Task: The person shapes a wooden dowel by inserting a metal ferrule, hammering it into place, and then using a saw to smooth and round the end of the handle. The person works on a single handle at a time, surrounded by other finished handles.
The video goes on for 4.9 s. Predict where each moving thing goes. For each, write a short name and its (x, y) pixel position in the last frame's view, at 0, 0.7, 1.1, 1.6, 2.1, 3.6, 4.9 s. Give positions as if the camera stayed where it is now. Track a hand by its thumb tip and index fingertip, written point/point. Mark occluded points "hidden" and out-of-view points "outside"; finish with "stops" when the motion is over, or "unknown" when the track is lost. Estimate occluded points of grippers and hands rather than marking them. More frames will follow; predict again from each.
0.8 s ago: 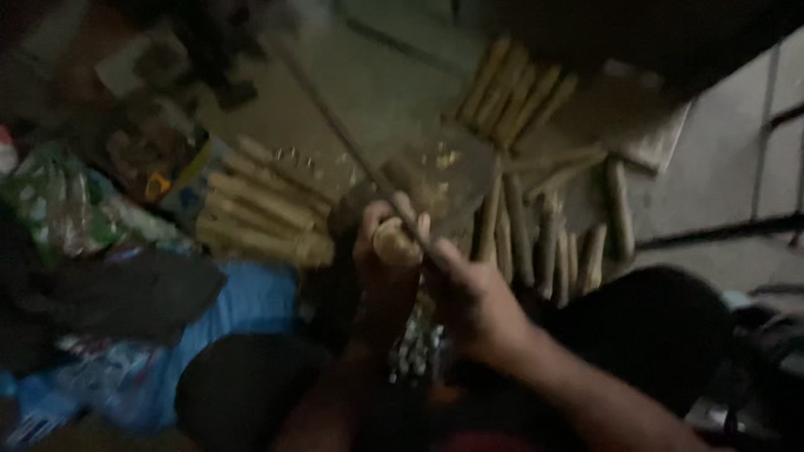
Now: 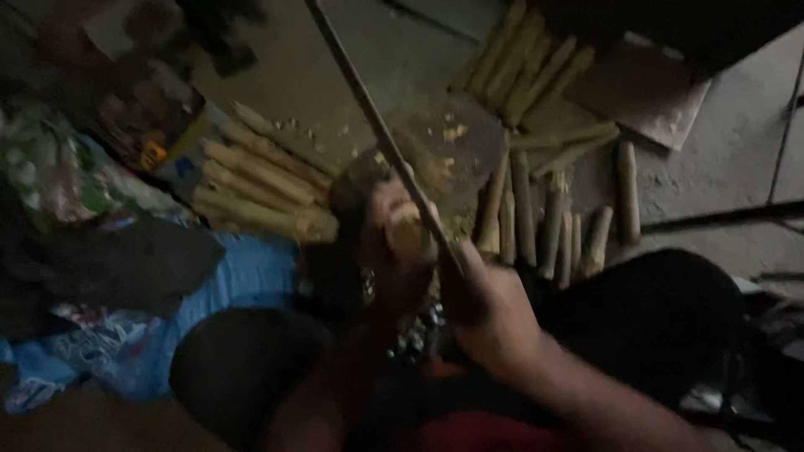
wooden dowel handle: (408, 232) (401, 220) (406, 222) (408, 212) (395, 211) (407, 223) (396, 211)
machete with orange handle: (389, 151) (401, 137) (393, 140) (379, 141) (338, 141) (383, 153) (441, 133)
left hand: (436, 241)/(417, 223) (428, 222)/(412, 200) (432, 224)/(415, 205) (439, 219)/(426, 201) (426, 210)/(414, 192) (436, 226)/(421, 212) (421, 213)/(406, 186)
right hand: (448, 287)/(443, 251) (458, 264)/(452, 244) (451, 261)/(442, 248) (447, 255)/(441, 238) (447, 257)/(438, 234) (449, 270)/(443, 245) (472, 250)/(468, 246)

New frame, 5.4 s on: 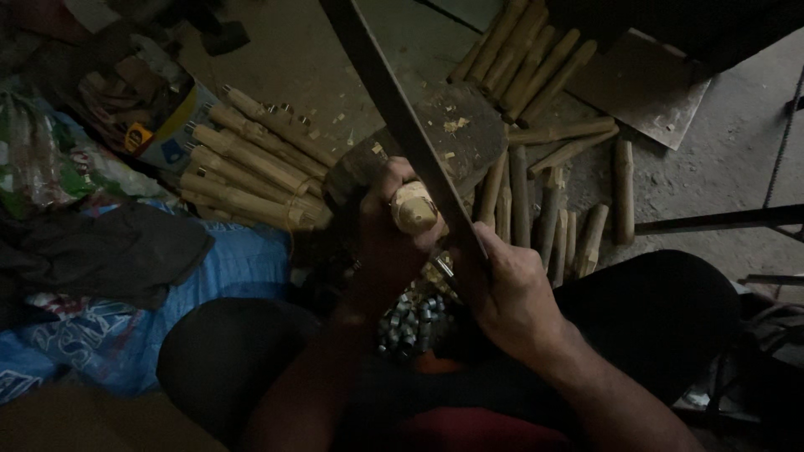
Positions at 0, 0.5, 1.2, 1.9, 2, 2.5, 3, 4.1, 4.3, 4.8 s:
wooden dowel handle: (413, 208) (418, 199) (412, 208) (411, 179) (414, 177) (415, 184) (431, 191) (414, 199) (411, 175) (410, 185)
machete with orange handle: (404, 123) (400, 127) (451, 140) (457, 117) (461, 116) (460, 99) (429, 88) (386, 68) (400, 73) (447, 135)
left hand: (443, 201)/(420, 188) (453, 210)/(444, 186) (438, 197)/(419, 177) (434, 199)/(414, 143) (437, 195)/(412, 142) (445, 181)/(422, 157) (459, 204)/(444, 170) (448, 201)/(438, 167) (438, 206)/(436, 175) (439, 193)/(415, 161)
right hand: (457, 257)/(451, 239) (456, 258)/(449, 225) (462, 232)/(455, 248) (478, 246)/(462, 245) (482, 248)/(463, 240) (479, 243)/(465, 238) (476, 237)/(467, 225) (459, 242)/(445, 202) (454, 224)/(450, 203) (456, 216)/(449, 239)

